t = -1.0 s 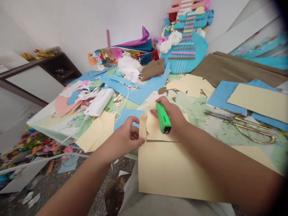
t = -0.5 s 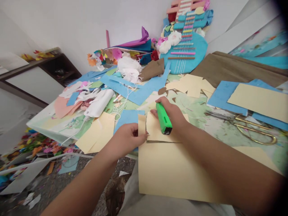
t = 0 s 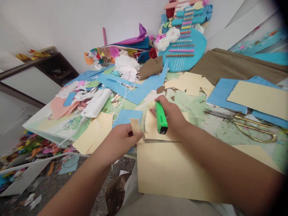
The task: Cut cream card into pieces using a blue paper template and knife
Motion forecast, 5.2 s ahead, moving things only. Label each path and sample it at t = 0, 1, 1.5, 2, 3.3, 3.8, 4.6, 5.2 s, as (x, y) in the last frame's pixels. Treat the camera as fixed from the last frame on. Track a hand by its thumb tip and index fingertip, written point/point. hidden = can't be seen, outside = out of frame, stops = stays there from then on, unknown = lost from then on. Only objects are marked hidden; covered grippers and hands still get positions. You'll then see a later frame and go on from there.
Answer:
green utility knife: (161, 116) (267, 82) outside outside (214, 200) (222, 209) (220, 196) outside
long cream card sheet: (173, 171) (193, 172) (157, 131) (180, 145) (184, 150) (186, 163) (184, 161) (194, 180)
cream card offcut: (153, 128) (230, 105) (286, 88) outside stops
blue paper template: (126, 118) (126, 118) (126, 118) (126, 118) (126, 118) (126, 118) (126, 132) (182, 145)
left hand: (143, 135)/(142, 140) (144, 141)/(144, 138) (122, 128)/(116, 124) (150, 155)/(138, 149) (177, 185)/(177, 155) (185, 204)/(181, 176) (130, 154)/(130, 136) (206, 183)/(186, 147)

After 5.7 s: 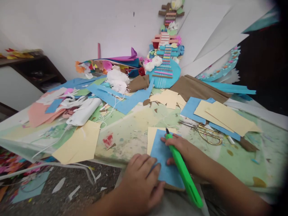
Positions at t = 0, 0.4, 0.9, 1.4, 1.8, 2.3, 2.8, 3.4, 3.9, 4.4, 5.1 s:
green utility knife: (181, 167) (173, 160) (170, 158) (169, 157) (169, 156) (169, 157) (215, 127) (244, 135) (219, 127) (212, 134) (229, 115)
blue paper template: (166, 159) (160, 155) (160, 152) (159, 152) (159, 152) (159, 151) (164, 151) stops
left hand: (163, 182)/(162, 167) (150, 178)/(151, 155) (154, 183)/(155, 159) (154, 184)/(155, 161) (153, 183)/(155, 162) (154, 178)/(156, 160) (160, 157)/(155, 158) (169, 156)/(169, 143) (171, 159)/(169, 144) stops
right hand: (167, 161)/(164, 145) (162, 157)/(155, 144) (159, 155)/(155, 142) (158, 155)/(154, 141) (158, 154)/(154, 141) (158, 154)/(154, 142) (188, 115)/(187, 111) (208, 127)/(204, 118) (192, 122)/(191, 122) (184, 133)/(185, 124) (211, 114)/(212, 113)

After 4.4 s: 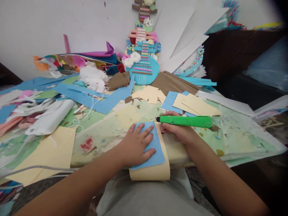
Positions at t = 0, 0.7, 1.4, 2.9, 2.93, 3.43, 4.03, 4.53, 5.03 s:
green utility knife: (185, 121) (195, 103) (186, 110) (189, 113) (189, 113) (190, 114) (186, 118) (195, 115) (190, 119)
left hand: (154, 151)/(152, 137) (155, 151)/(153, 136) (154, 151)/(152, 136) (153, 153)/(151, 137) (153, 153)/(151, 137) (153, 152)/(151, 136) (153, 153)/(150, 139) (157, 150)/(157, 131) (157, 150)/(156, 132)
right hand: (164, 124)/(164, 115) (182, 103)/(184, 103) (171, 106)/(170, 108) (175, 107)/(175, 108) (175, 107)/(175, 108) (173, 110)/(173, 109) (162, 119)/(162, 113) (169, 112)/(170, 110) (162, 115)/(165, 115)

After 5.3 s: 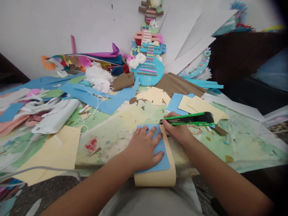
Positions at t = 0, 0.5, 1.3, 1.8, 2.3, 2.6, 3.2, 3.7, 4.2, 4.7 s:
green utility knife: (188, 119) (188, 120) (186, 121) (187, 123) (187, 120) (186, 122) (190, 123) (192, 130) (198, 142) (205, 158)
left hand: (163, 154)/(162, 135) (164, 154)/(162, 133) (163, 154)/(160, 130) (163, 151)/(159, 129) (164, 151)/(160, 129) (163, 152)/(159, 129) (162, 149)/(159, 129) (162, 148)/(159, 129) stops
right hand: (163, 120)/(166, 120) (163, 121)/(165, 120) (162, 121)/(164, 121) (164, 122)/(166, 121) (163, 121)/(165, 120) (163, 121)/(164, 121) (165, 125)/(167, 124) (165, 129)/(168, 128) (168, 136)/(171, 136) (169, 144)/(173, 144)

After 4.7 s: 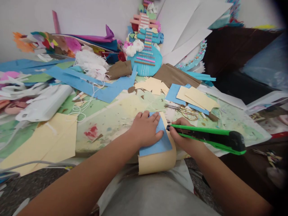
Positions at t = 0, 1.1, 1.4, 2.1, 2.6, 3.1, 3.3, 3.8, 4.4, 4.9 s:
green utility knife: (205, 136) (223, 182) (243, 174) (208, 131) (213, 146) (213, 160) (213, 164) (212, 180) (222, 135) (169, 121)
long cream card sheet: (164, 157) (164, 157) (164, 157) (164, 157) (164, 157) (164, 157) (164, 157) (164, 157) (164, 157) (156, 142)
blue paper template: (155, 135) (155, 135) (155, 135) (155, 135) (155, 135) (155, 135) (155, 135) (155, 135) (146, 130) (127, 128)
left hand: (164, 131)/(160, 117) (166, 139)/(160, 117) (166, 138)/(161, 117) (166, 138)/(160, 116) (165, 135)/(160, 117) (164, 135)/(160, 116) (165, 135)/(160, 116) (165, 135)/(160, 116) (155, 133)/(152, 119) (122, 148)/(128, 136)
right hand: (171, 127)/(174, 128) (176, 154)/(176, 152) (193, 144)/(194, 140) (174, 126)/(177, 126) (172, 130)/(174, 130) (175, 137)/(177, 137) (177, 142)/(179, 141) (178, 152)/(178, 150) (183, 117)/(182, 109) (159, 117)/(156, 107)

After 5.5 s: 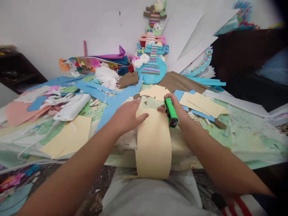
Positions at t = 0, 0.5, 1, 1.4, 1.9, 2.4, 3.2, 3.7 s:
green utility knife: (171, 112) (192, 100) (188, 101) (186, 105) (185, 110) (192, 109) (187, 108) (188, 109)
left hand: (145, 116)/(140, 101) (150, 113)/(146, 116) (150, 112)/(146, 115) (150, 113)/(147, 116) (150, 110)/(148, 112) (152, 109)/(152, 112) (159, 112)/(152, 117) (161, 113)/(155, 118)
right hand: (159, 108)/(166, 99) (170, 102)/(166, 101) (172, 102)/(170, 108) (166, 113)/(166, 111) (163, 116)/(162, 111) (170, 101)/(171, 99) (163, 109)/(169, 102) (164, 110)/(170, 103)

